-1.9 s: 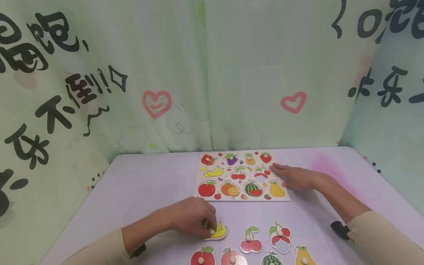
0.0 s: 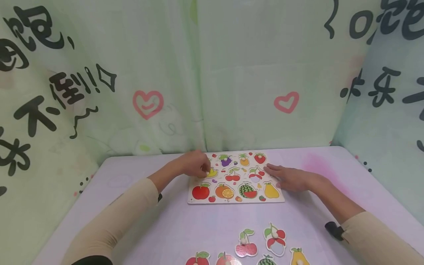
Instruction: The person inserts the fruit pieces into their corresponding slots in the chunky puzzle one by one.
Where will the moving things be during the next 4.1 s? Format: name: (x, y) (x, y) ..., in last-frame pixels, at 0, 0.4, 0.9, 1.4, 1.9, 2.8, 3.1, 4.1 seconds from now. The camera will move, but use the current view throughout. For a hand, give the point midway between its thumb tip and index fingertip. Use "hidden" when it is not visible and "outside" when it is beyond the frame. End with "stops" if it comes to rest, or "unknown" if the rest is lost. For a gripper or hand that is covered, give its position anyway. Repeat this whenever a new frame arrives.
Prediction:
left hand: (215, 174) (215, 175) (215, 175) (215, 174) (215, 177) (229, 199) (237, 211) (250, 237)

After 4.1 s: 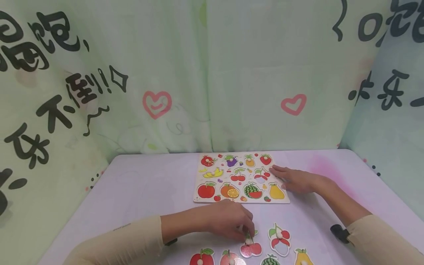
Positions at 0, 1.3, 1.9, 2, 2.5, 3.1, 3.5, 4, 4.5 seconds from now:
red cherry puzzle piece: (250, 244) (248, 234) (238, 197) (237, 192) (237, 179) stops
left hand: (254, 237) (252, 230) (244, 195) (243, 190) (243, 178) stops

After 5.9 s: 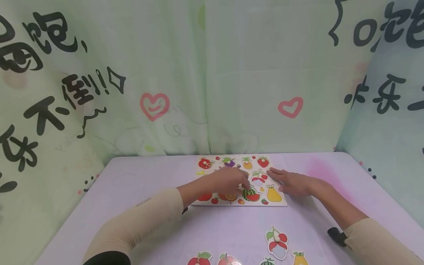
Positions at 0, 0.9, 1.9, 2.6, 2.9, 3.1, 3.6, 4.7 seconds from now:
red and white lychee puzzle piece: (277, 243) (277, 243) (277, 246) (268, 226) (262, 207) (258, 197) (257, 183) (259, 178)
left hand: (251, 193) (277, 230) (284, 240) (275, 220) (269, 203) (266, 193) (263, 179) (267, 176)

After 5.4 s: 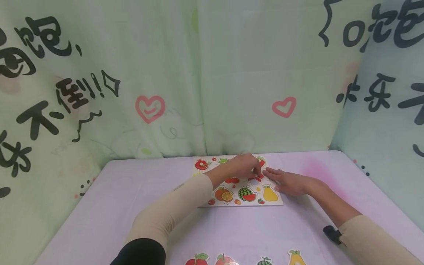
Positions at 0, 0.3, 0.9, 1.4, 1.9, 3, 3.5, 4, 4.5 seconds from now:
left hand: (264, 177) (264, 177) (249, 183) (232, 210) (212, 242) outside outside (205, 262) (204, 253)

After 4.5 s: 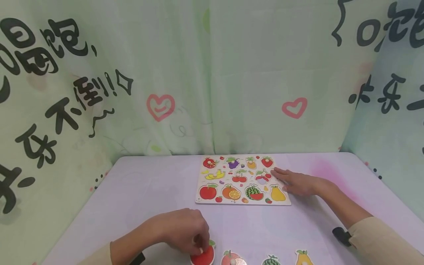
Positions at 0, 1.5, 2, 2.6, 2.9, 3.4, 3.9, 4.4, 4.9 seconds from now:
red apple puzzle piece: (202, 255) (207, 192) stops
left hand: (210, 249) (214, 190) (216, 191) (216, 191) (216, 192) (225, 215) (235, 240) (240, 256) (242, 260)

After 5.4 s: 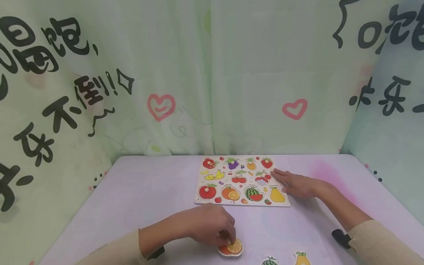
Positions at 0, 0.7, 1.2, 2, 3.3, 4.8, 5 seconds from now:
orange fruit puzzle piece: (231, 247) (230, 206) (231, 194) stops
left hand: (236, 242) (237, 203) (238, 193) (238, 193) (257, 228) outside outside

